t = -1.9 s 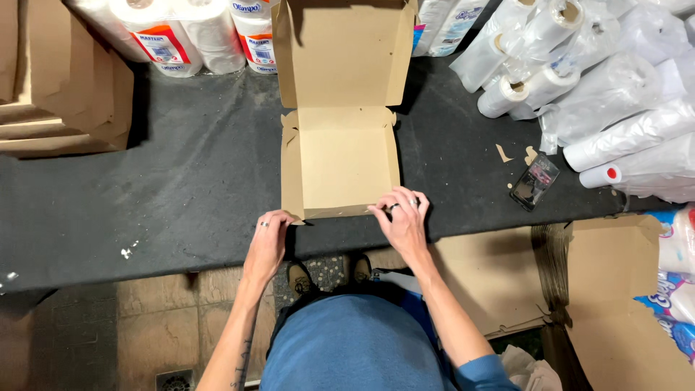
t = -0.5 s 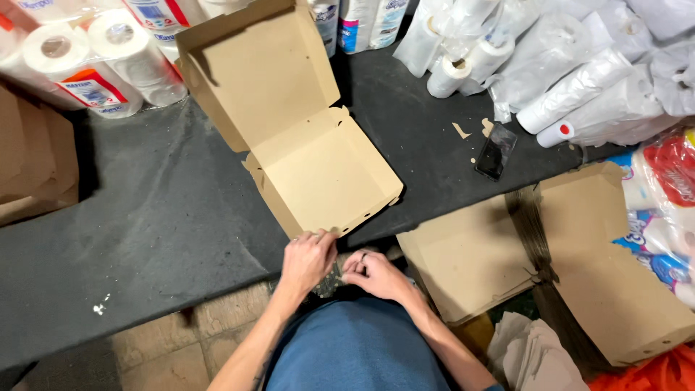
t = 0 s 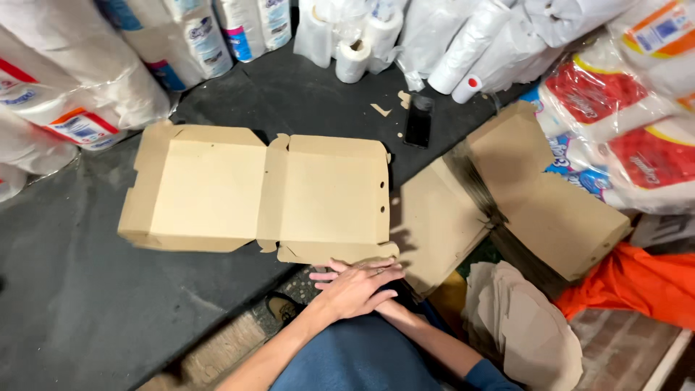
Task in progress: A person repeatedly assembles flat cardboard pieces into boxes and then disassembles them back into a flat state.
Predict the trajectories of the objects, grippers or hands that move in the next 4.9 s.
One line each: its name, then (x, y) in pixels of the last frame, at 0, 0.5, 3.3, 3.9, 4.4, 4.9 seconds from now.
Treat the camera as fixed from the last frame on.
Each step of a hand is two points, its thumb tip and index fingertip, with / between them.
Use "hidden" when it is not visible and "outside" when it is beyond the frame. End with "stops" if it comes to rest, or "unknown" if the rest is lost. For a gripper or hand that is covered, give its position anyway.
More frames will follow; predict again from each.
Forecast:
brown cardboard pizza box: (269, 193) (430, 170) hidden hidden hidden (357, 337)
brown cardboard pizza box: hidden hidden outside outside outside (173, 294)
left hand: (397, 292)/(407, 271) (394, 304)/(394, 305) unknown
right hand: (347, 264)/(326, 260) (481, 235)/(479, 245) unknown

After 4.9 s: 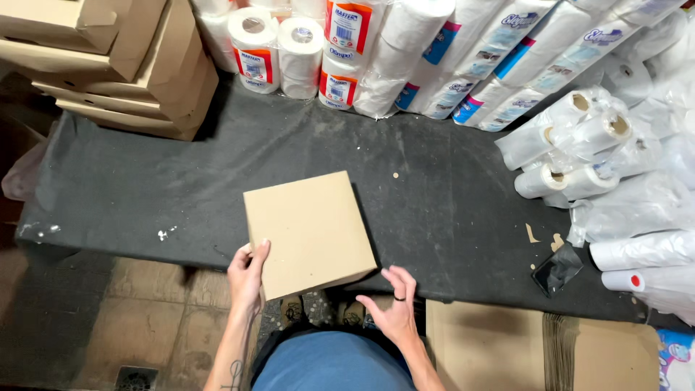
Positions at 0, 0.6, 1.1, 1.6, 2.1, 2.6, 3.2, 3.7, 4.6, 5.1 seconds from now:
brown cardboard pizza box: (309, 234) (330, 226) (365, 224) (367, 206) (367, 206) (338, 212) (333, 212) (330, 220) (425, 214) (419, 210)
left hand: (266, 244)/(265, 243) (302, 233)/(291, 217) (333, 286)/(335, 273) (339, 255)/(335, 254) (335, 254)/(331, 254) (335, 260)/(333, 250) (386, 269)/(381, 273) (440, 274)/(426, 238) (333, 252)/(336, 253) (332, 257)/(334, 252)
right hand: (361, 299)/(385, 271) (335, 283)/(365, 239) (406, 246)/(395, 254) (366, 256)/(365, 253) (381, 257)/(374, 256) (411, 280)/(418, 280) (431, 280)/(429, 279) (395, 317)/(394, 312) (382, 272)/(387, 264) (354, 253)/(364, 255)

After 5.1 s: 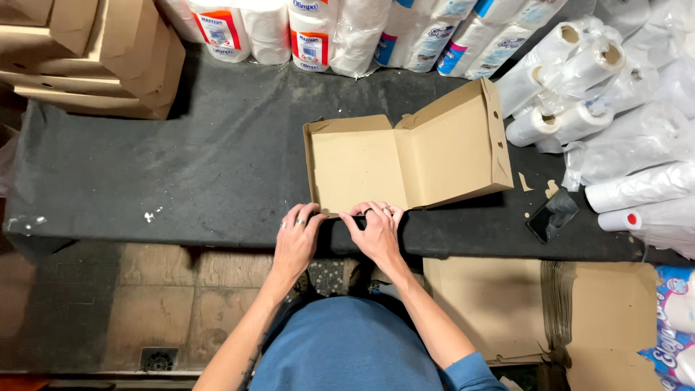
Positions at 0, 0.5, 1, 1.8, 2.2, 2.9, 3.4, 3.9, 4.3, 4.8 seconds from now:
brown cardboard pizza box: (404, 165) (398, 166) (373, 165) (373, 163) (368, 174) (384, 140) (384, 112) (388, 121) stops
left hand: (320, 222)/(322, 216) (285, 216)/(291, 215) (274, 214)/(267, 221) (362, 222)/(373, 211) (324, 226)/(333, 250) (334, 166)/(323, 146) (351, 218)/(354, 212) (341, 220)/(347, 215) (319, 215)/(317, 216) (366, 215)/(363, 214)
right hand: (341, 215)/(352, 217) (367, 211)/(371, 208) (392, 215)/(396, 215) (394, 213)/(398, 215) (418, 219)/(426, 220) (380, 242)/(380, 235) (372, 210)/(375, 211) (362, 212)/(366, 214) (373, 213)/(377, 210) (419, 220)/(419, 219)

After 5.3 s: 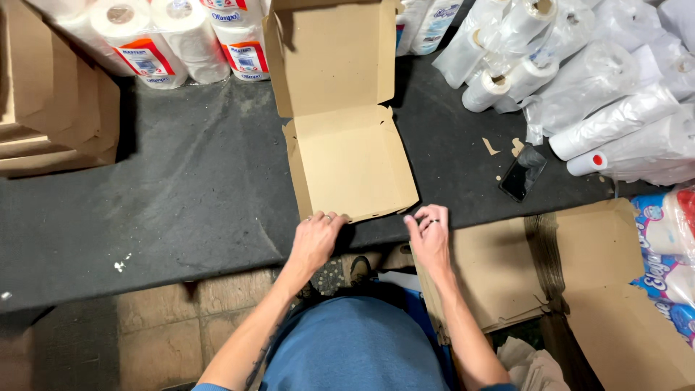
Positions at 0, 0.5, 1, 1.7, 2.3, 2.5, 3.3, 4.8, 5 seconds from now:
brown cardboard pizza box: (339, 115) (349, 169) (423, 199) (632, 297) (628, 301) (622, 301) (626, 302) hidden hidden
left hand: (340, 227)/(343, 223) (432, 292)/(451, 285) (422, 325)/(420, 323) (409, 302)/(408, 299) (412, 291)/(413, 292) (413, 291)/(414, 292) (406, 296)/(408, 295) outside outside
right hand: (408, 217)/(418, 220) (382, 245)/(351, 264) (493, 283)/(484, 282) (623, 388)/outside (617, 375)/outside (600, 353)/(602, 361) (561, 302)/(571, 306) (379, 278)/(379, 277) unknown

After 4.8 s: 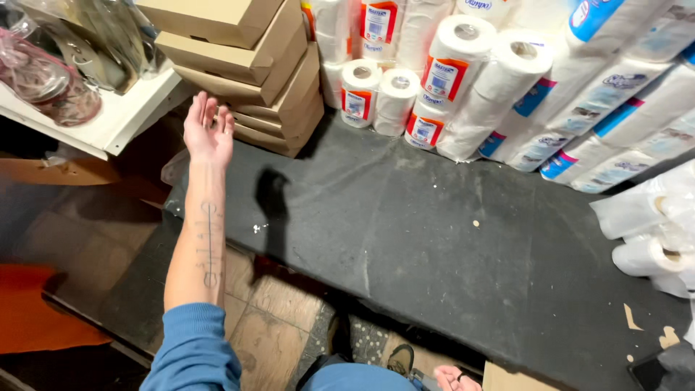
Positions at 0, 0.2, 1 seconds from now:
brown cardboard pizza box: (215, 15) (215, 15) (328, 158)
left hand: (197, 97)/(205, 92) (187, 34)/(202, 44) (290, 180)/(299, 173)

